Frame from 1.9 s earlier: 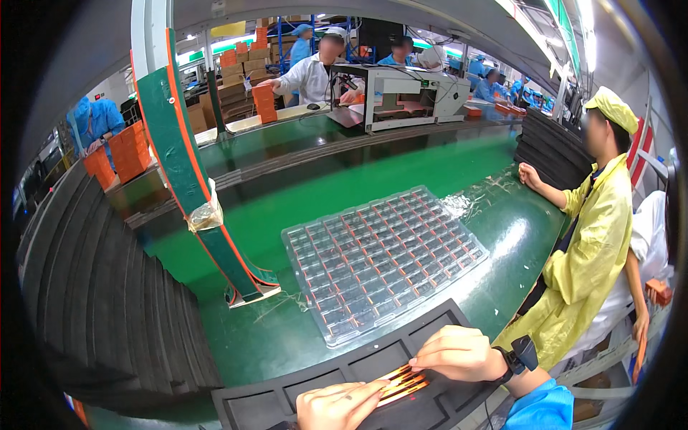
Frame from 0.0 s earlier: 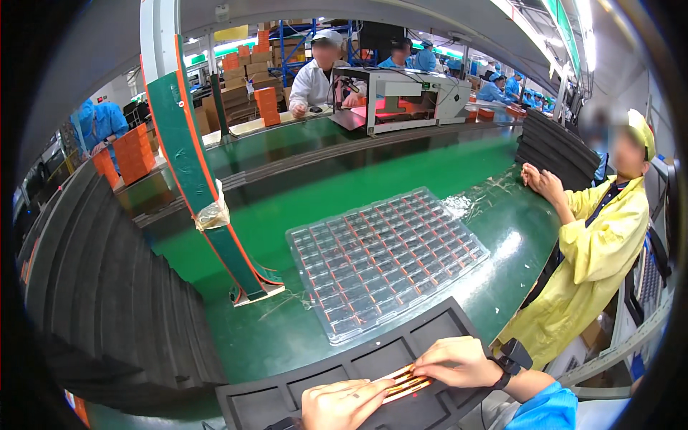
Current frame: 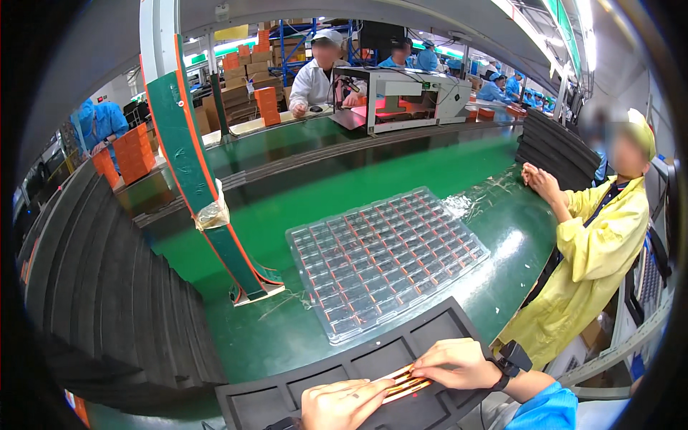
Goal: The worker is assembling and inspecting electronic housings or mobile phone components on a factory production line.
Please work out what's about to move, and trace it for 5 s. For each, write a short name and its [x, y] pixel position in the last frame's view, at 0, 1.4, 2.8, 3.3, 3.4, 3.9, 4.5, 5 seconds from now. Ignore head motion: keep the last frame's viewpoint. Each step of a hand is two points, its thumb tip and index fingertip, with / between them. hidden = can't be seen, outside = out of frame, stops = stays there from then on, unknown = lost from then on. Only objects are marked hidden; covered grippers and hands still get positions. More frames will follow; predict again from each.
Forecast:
set of orange-edged phones: [398, 385] [398, 387] [403, 382] [406, 370] [408, 370] [414, 369] [403, 383] [402, 382]
left hand: [381, 395]/[385, 385] [381, 398]/[386, 385] [387, 400]/[388, 390] [393, 400]/[399, 379] [388, 407]/[395, 385] [402, 393]/[403, 377] [387, 399]/[393, 388] [385, 398]/[390, 385]
right hand: [419, 375]/[416, 366] [417, 389]/[416, 373] [422, 383]/[427, 374] [428, 371]/[430, 369] unknown

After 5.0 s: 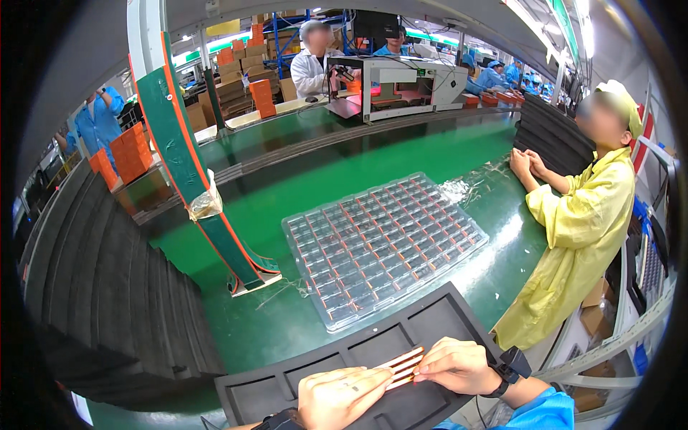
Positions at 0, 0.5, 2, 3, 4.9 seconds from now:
black foam tray: [365, 365] [365, 365] [365, 365] [348, 370] [513, 217]
set of orange-edged phones: [399, 370] [397, 371] [349, 368] [513, 216] [513, 216]
left hand: [382, 386]/[386, 373] [382, 387]/[386, 375] [327, 418]/[314, 402] outside/[221, 423] unknown
right hand: [418, 381]/[421, 372] [420, 387]/[424, 379] [416, 385]/[414, 355] [462, 350]/[467, 320] [535, 292]/[531, 285]

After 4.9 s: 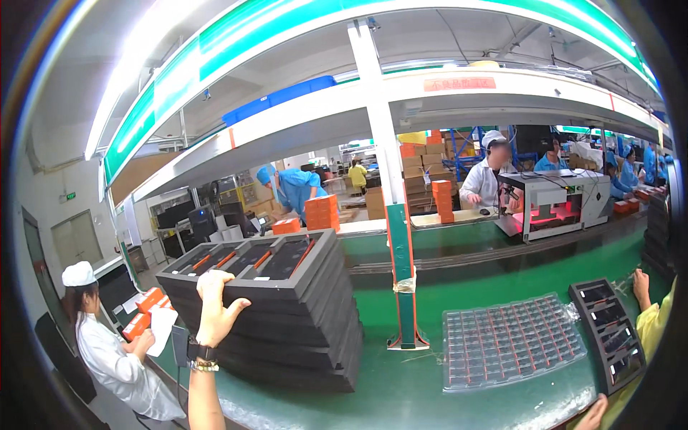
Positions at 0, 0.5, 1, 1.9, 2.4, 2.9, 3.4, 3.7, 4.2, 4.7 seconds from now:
black foam tray: [249, 263] [324, 335] [475, 421] [457, 422] stops
set of orange-edged phones: [247, 260] [315, 339] [494, 420] outside [457, 421] [461, 419] [466, 415] [448, 419] outside [473, 429]
left hand: [252, 304]/[231, 279] [341, 422]/[338, 407] unknown
right hand: [602, 401]/[604, 395] [474, 359]/[439, 348] outside/[544, 421] outside/[526, 413] outside/[498, 409] outside/[496, 405] outside/[489, 407] outside/[472, 409] outside/[529, 428] [499, 429]/[506, 409]

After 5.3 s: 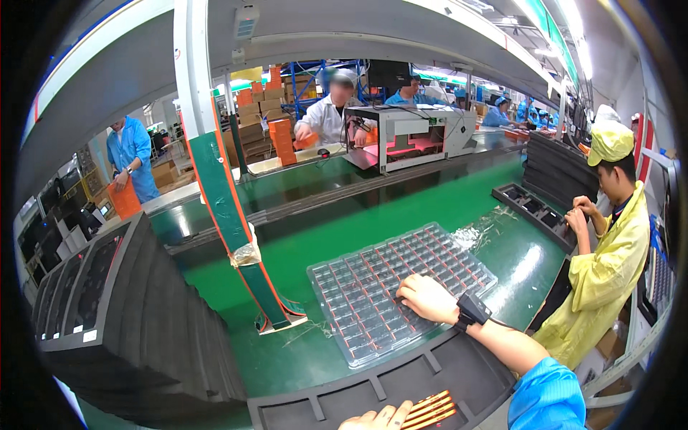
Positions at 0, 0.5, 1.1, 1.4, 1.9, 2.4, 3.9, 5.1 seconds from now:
set of orange-edged phones: [424, 413] [426, 408] [412, 402] [412, 401] [414, 398] [414, 397] [395, 400] [407, 394]
left hand: outside/[406, 402] outside/[405, 402] [402, 429]/[397, 394] [399, 425]/[393, 392] [400, 427]/[394, 393] [400, 426]/[393, 391] [381, 397]/[382, 386] [386, 400]/[390, 391]
right hand: [405, 302]/[401, 296] [401, 294]/[392, 290] [398, 296]/[393, 291] [399, 292]/[394, 288] [391, 288]/[386, 282] [390, 278]/[386, 273] [397, 393]/[384, 380] [418, 370]/[418, 366]

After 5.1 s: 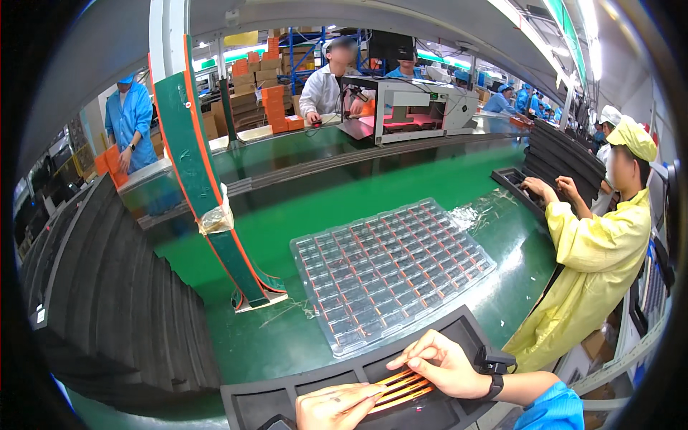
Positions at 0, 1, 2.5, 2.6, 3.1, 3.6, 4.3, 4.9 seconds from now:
set of orange-edged phones: [398, 390] [395, 390] [395, 390] [396, 391] [383, 394] [395, 386] stops
right hand: [411, 363]/[412, 358] [415, 388]/[411, 371] [416, 393]/[416, 381] [418, 402]/[416, 385] [391, 403]/[386, 389] [423, 380]/[423, 371] [424, 383]/[425, 378] [420, 404]/[422, 387]

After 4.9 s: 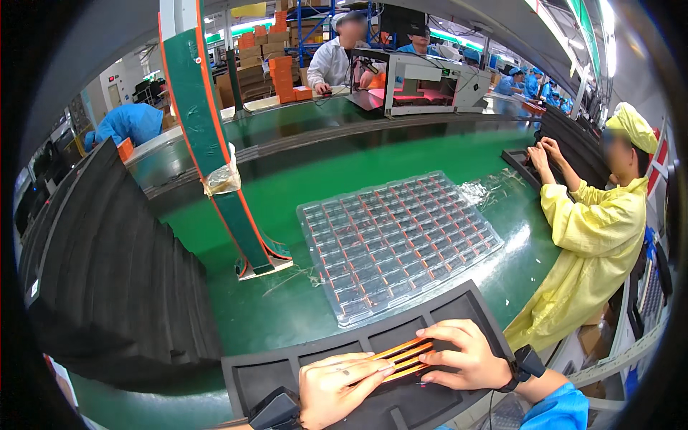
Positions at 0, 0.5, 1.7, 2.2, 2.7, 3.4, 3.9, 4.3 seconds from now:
set of orange-edged phones: [402, 360] [407, 364] [402, 360] [393, 365] [377, 366] [368, 382] [379, 371] [373, 366]
left hand: [384, 373]/[386, 364] [389, 384]/[389, 374] [382, 376]/[385, 368] [389, 403]/[390, 357] [393, 368]/[375, 354] [350, 403]/[339, 391] [273, 425]/[262, 400] [258, 429]/[225, 405]
right hand: [423, 381]/[426, 363] [429, 361]/[431, 353] [422, 383]/[420, 367] [424, 393]/[430, 379] [402, 399]/[404, 348] [413, 384]/[417, 340] [481, 346]/[488, 305] [489, 341]/[496, 313]

